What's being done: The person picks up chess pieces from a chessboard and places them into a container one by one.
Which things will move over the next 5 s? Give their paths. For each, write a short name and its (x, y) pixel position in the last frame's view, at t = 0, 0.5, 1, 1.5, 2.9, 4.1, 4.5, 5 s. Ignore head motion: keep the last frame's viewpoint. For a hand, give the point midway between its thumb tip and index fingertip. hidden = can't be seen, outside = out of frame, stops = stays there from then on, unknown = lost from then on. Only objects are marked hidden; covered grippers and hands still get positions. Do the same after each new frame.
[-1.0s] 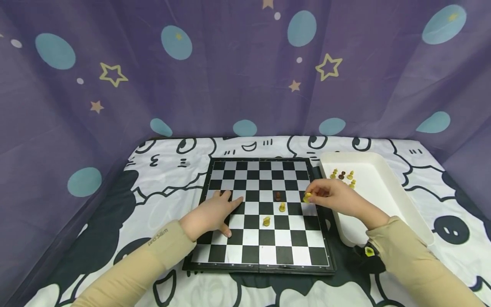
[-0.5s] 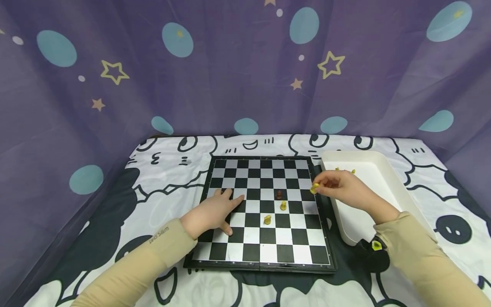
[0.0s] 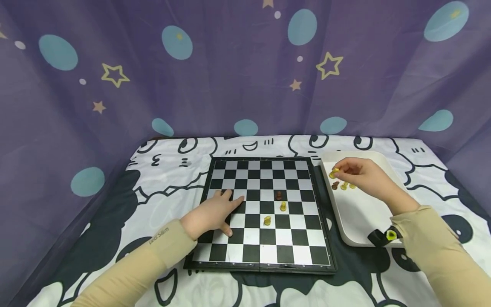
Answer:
yellow chess piece: (334, 173) (356, 160) (363, 160) (362, 168) (360, 174) stops
right hand: (328, 175) (350, 160) (356, 160) (355, 166) (353, 174) (357, 168) (348, 164) (336, 165)

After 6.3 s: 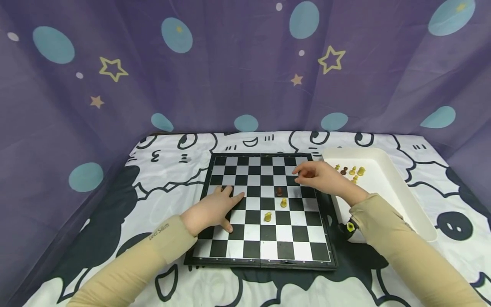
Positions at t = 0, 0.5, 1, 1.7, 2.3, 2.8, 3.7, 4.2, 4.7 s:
dark brown chess pawn: (279, 192) (279, 192) (279, 192) (280, 191) (279, 190) (279, 188) (293, 183) (306, 174) (328, 167)
right hand: (289, 178) (275, 186) (274, 189) (272, 192) (271, 192) (272, 188) (287, 182) (300, 173) (322, 165)

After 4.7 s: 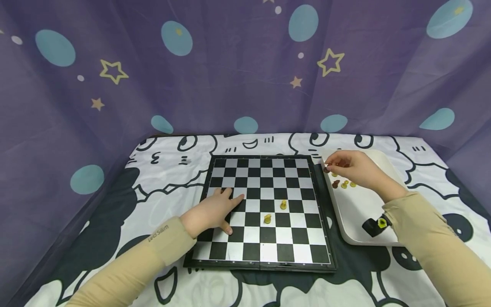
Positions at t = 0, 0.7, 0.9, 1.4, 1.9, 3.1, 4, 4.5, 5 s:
dark brown chess pawn: (328, 169) (352, 169) (357, 169) (362, 172) (364, 178) (364, 182) stops
right hand: (322, 167) (346, 166) (351, 166) (356, 169) (358, 175) (357, 180) (358, 172) (354, 169) (345, 169)

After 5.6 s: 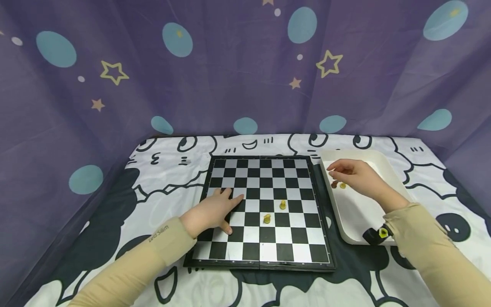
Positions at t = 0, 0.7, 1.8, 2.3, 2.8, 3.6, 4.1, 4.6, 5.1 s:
yellow chess pawn: (282, 205) (282, 205) (282, 204) (283, 204) (282, 202) (289, 193) (304, 181) (327, 170) (336, 178)
right hand: (323, 173) (288, 190) (276, 203) (276, 205) (275, 204) (283, 194) (299, 183) (321, 172) (331, 177)

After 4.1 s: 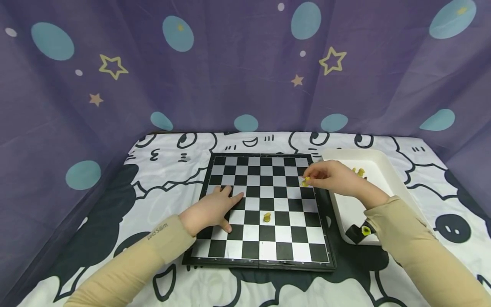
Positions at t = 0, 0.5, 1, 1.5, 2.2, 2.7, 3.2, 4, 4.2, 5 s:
yellow chess pawn: (305, 181) (329, 170) (338, 177) (337, 184) (336, 190) stops
right hand: (300, 182) (322, 171) (332, 177) (331, 186) (332, 191) (331, 191) (332, 186) (317, 180) (309, 184) (278, 197)

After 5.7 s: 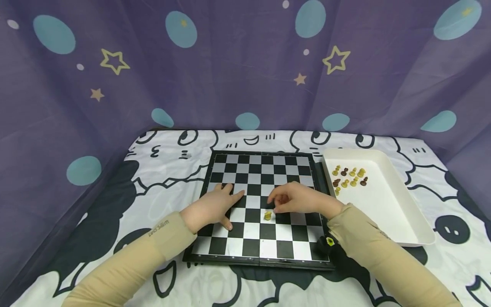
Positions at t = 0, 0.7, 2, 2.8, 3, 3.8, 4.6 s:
yellow chess piece: (268, 216) (268, 215) (267, 213) (277, 208) (281, 207) (313, 180) (340, 170)
right hand: (265, 208) (261, 215) (262, 214) (271, 209) (276, 208) (308, 180) (336, 172)

